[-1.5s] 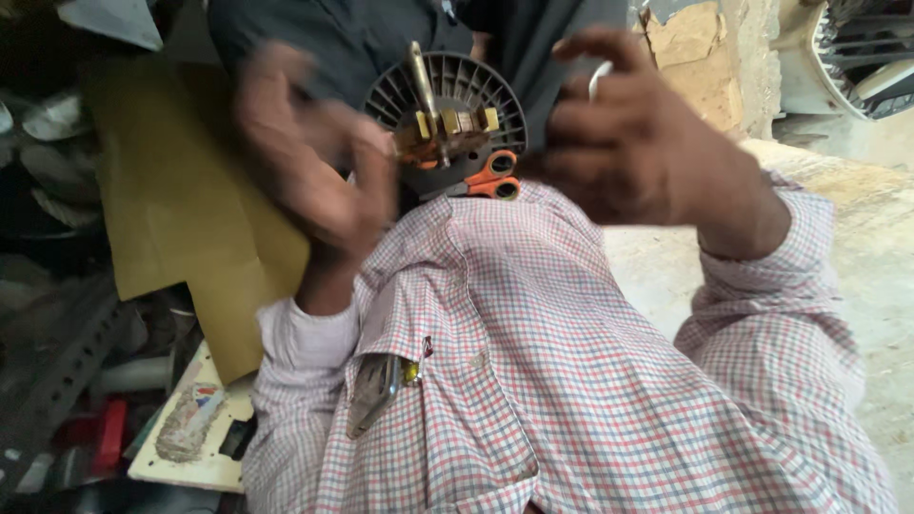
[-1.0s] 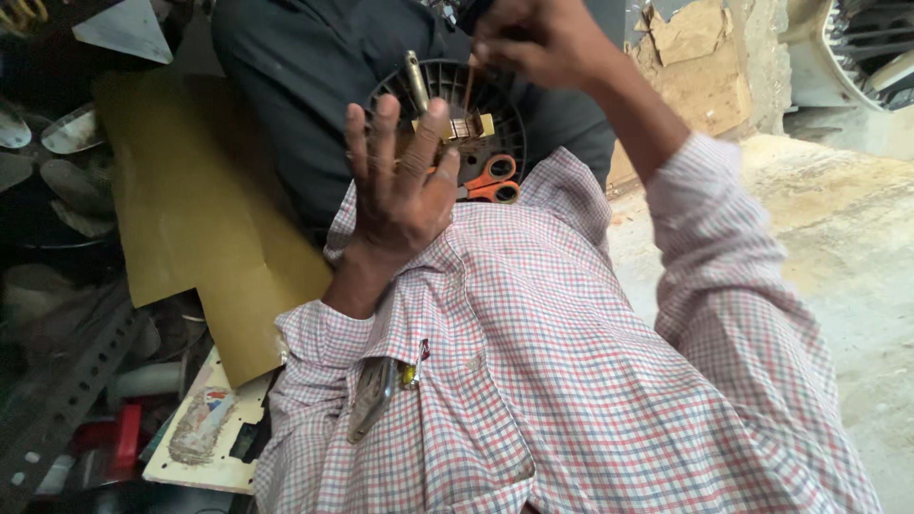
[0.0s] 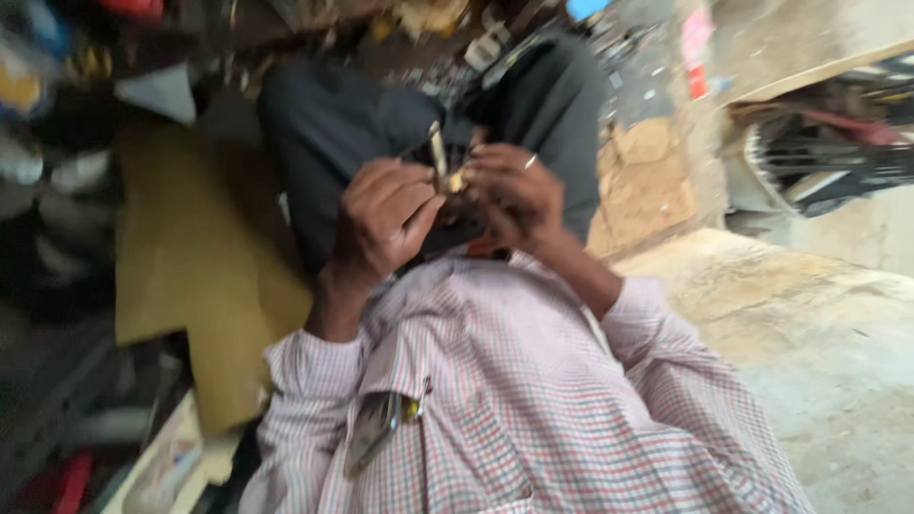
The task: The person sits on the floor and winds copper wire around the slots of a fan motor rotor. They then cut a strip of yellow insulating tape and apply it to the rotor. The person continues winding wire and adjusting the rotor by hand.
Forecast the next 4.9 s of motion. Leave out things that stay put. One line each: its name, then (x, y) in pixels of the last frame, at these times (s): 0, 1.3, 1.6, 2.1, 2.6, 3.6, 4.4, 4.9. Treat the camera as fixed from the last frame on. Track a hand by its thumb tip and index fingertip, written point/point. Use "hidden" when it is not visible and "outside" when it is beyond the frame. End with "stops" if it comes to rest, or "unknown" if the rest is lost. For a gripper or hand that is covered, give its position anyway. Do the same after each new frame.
fan motor rotor with metal shaft: (448, 186) (451, 191) (453, 187) (453, 184) (458, 186) (458, 199) (436, 199) (436, 199)
left hand: (437, 197)/(430, 188) (444, 201)/(445, 192) (446, 195)/(447, 186) (448, 202)/(445, 185) (450, 202)/(445, 184) (454, 211)/(456, 194) (439, 164)/(427, 168) (444, 203)/(443, 195)
right hand: (477, 189)/(475, 177) (472, 191)/(464, 177) (473, 184)/(466, 171) (470, 197)/(472, 171) (482, 186)/(477, 139) (481, 190)/(487, 189) (459, 105)/(467, 97) (466, 153)/(463, 142)

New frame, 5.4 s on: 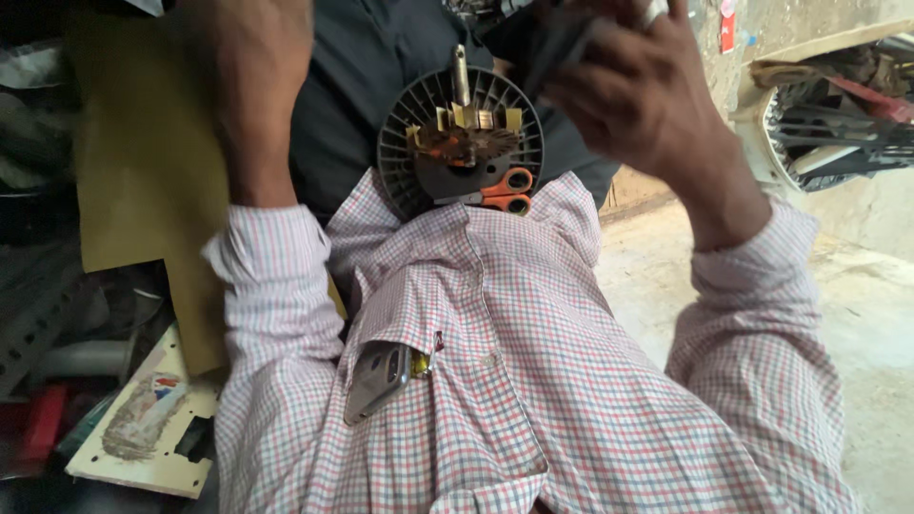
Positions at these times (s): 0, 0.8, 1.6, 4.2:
left hand: outside (476, 77)/(462, 56) (418, 53)/outside outside
right hand: (544, 89)/(544, 77) (494, 80)/(500, 74) (531, 24)/(545, 18) (511, 182)/(513, 153)

